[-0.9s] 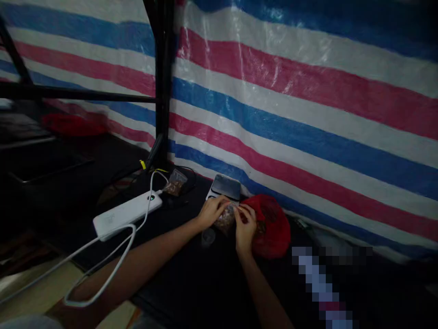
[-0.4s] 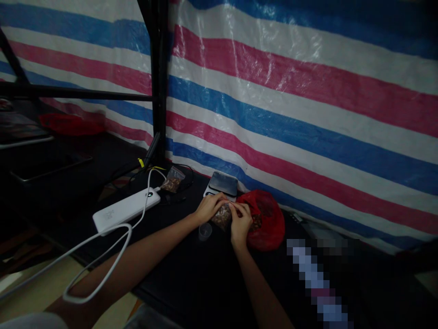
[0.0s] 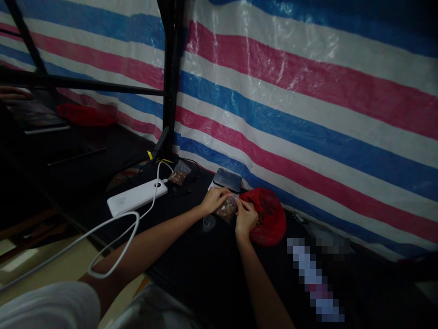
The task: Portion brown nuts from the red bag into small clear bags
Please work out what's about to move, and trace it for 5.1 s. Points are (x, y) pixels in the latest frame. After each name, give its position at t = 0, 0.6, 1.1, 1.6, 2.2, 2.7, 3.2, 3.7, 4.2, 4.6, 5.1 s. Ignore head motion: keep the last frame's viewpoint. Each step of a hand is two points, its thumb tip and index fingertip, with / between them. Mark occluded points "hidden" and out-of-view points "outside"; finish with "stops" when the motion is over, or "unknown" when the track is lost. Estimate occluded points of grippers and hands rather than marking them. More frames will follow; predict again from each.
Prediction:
small clear bag of nuts: (227, 208) (224, 211) (196, 182) (186, 180) stops
small clear zip bag: hidden hidden (349, 242) (320, 235) (322, 234) (230, 179) stops
left hand: (232, 195)/(232, 197) (230, 195)/(231, 198) (199, 173)/(198, 172) (219, 177)/(214, 177) (216, 171)/(215, 172) (227, 181)/(228, 178) (228, 182)/(230, 183) (227, 180)/(226, 182) (226, 183)/(228, 184) stops
right hand: (237, 198)/(237, 200) (238, 199)/(237, 202) (306, 205)/(297, 200) (325, 239)/(323, 238) (328, 235)/(327, 233) (232, 179)/(227, 175) (232, 184)/(229, 176) (228, 184)/(227, 177) (230, 185)/(229, 180) stops

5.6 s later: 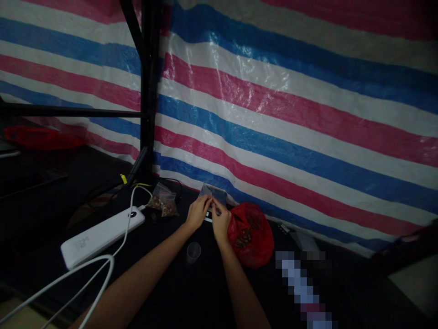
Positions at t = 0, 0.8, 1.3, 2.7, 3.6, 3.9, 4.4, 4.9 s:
left hand: (211, 200)/(213, 201) (213, 201)/(213, 205) (213, 205)/(213, 207) (218, 213)/(219, 195) (215, 210)/(218, 195) (217, 214)/(219, 195) (217, 212)/(217, 198) (220, 206)/(219, 195)
right hand: (215, 204)/(212, 198) (215, 205)/(213, 201) (223, 203)/(222, 201) (221, 204)/(215, 200) (215, 205)/(220, 200) (218, 204)/(220, 200) (221, 202)/(222, 198) (234, 198)/(238, 192)

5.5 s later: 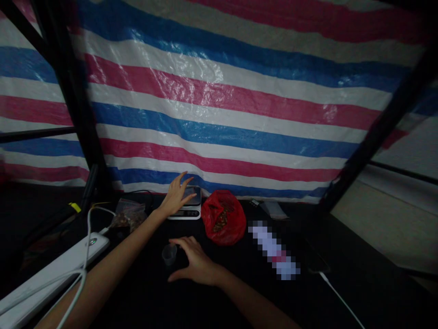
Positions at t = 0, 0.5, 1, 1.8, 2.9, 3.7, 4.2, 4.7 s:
small clear plastic cup: (170, 254) (220, 222) (227, 207) (228, 212) (239, 210) (240, 213) (239, 214) (241, 211)
left hand: (194, 194)/(193, 178) (220, 217)/(221, 206) (201, 198)/(204, 199) (218, 211)/(216, 199) (235, 229)/(236, 216) (237, 225)/(238, 221) (237, 221)/(237, 222) (222, 214)/(220, 212)
right hand: (168, 289)/(169, 243) (219, 232)/(215, 215) (227, 209)/(224, 201) (229, 217)/(228, 207) (237, 214)/(234, 204) (237, 218)/(233, 210) (238, 222)/(234, 215) (239, 216)/(235, 205)

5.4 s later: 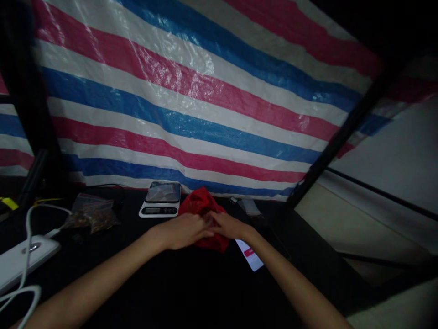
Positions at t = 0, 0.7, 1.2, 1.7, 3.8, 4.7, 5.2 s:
small clear plastic cup: (210, 220) (215, 209) (213, 213) (211, 214) (204, 187) (180, 186) (173, 171)
left hand: (211, 232)/(208, 231) (202, 185)/(209, 185) (188, 212)/(204, 209) (190, 231)/(196, 226) (173, 199)/(176, 184) unknown
right hand: (208, 232)/(206, 221) (217, 212)/(216, 207) (218, 214)/(216, 211) (214, 213)/(212, 214) (203, 193)/(200, 183) (180, 189)/(178, 180) (176, 174)/(172, 168)

